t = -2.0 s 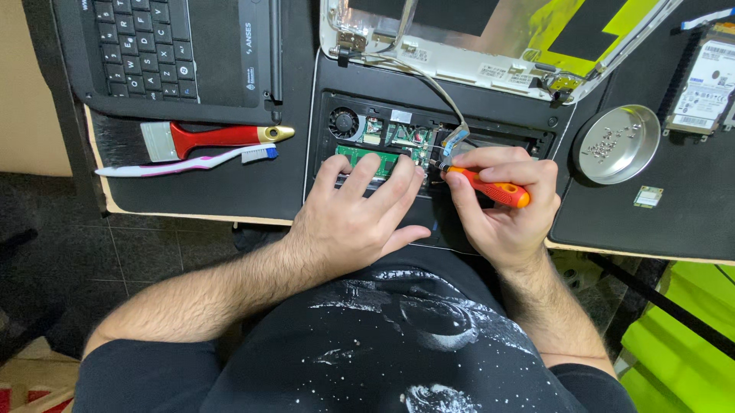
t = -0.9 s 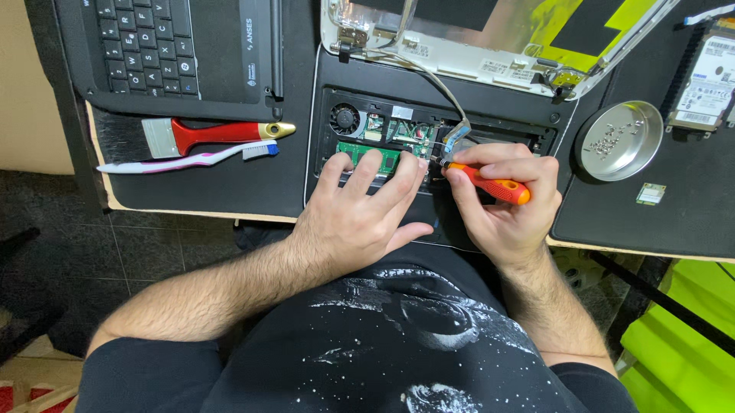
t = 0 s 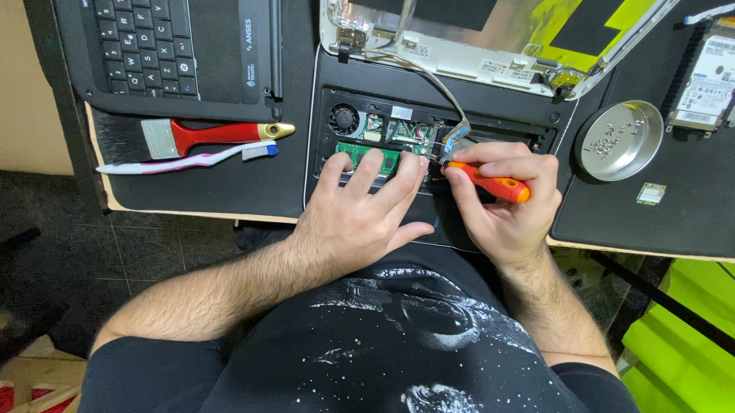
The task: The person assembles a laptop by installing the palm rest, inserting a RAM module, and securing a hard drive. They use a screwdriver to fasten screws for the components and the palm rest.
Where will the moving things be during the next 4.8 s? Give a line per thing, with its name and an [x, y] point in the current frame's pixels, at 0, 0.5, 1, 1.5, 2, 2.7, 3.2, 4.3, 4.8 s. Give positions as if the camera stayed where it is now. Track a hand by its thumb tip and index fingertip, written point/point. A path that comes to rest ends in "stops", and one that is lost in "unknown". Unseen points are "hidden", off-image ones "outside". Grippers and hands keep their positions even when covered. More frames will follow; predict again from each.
orange-handled screwdriver: [480, 179] [478, 178] [484, 176] [476, 172] [482, 173] [584, 216] [566, 185] stops
left hand: [432, 229]/[420, 161] [433, 229]/[419, 160] [433, 230]/[419, 159] [433, 231]/[420, 160] [432, 232]/[423, 166] [407, 235]/[398, 189] [365, 241]/[352, 209] [391, 246]/[364, 197] [383, 245]/[364, 198]
right hand: [450, 167]/[492, 172] [448, 169]/[490, 172] [452, 166]/[497, 170] [448, 169]/[491, 165] [453, 163]/[490, 167] [561, 216]/[610, 167] [550, 200]/[591, 168] outside outside

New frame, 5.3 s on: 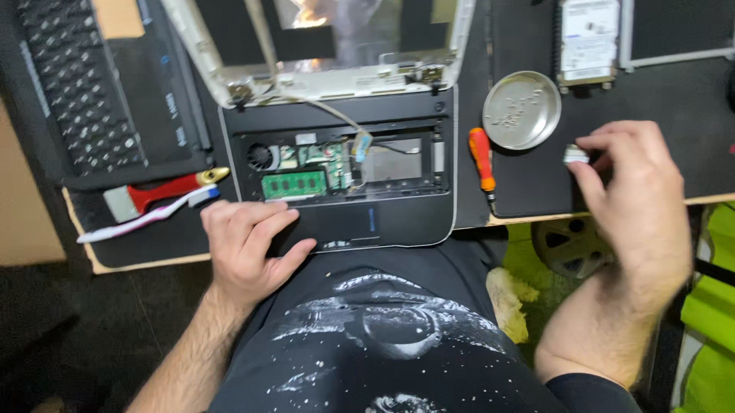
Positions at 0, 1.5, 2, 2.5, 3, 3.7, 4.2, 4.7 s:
small wireless card: [575, 155] [339, 182] [328, 177] [329, 177] [331, 175] [335, 174] stops
left hand: [315, 239]/[292, 216] [311, 211]/[301, 213] [313, 205]/[301, 213] [317, 207]/[306, 211] [341, 223]/[325, 181] [341, 219]/[331, 181] [344, 224]/[335, 183] [352, 226]/[343, 183]
right hand: [577, 163]/[583, 143] [342, 192]/[350, 192] [335, 180]/[341, 185] [337, 179]/[340, 187] [351, 182]/[355, 187] [359, 186]/[364, 186] [356, 190]/[362, 189] [441, 187]/[438, 191]

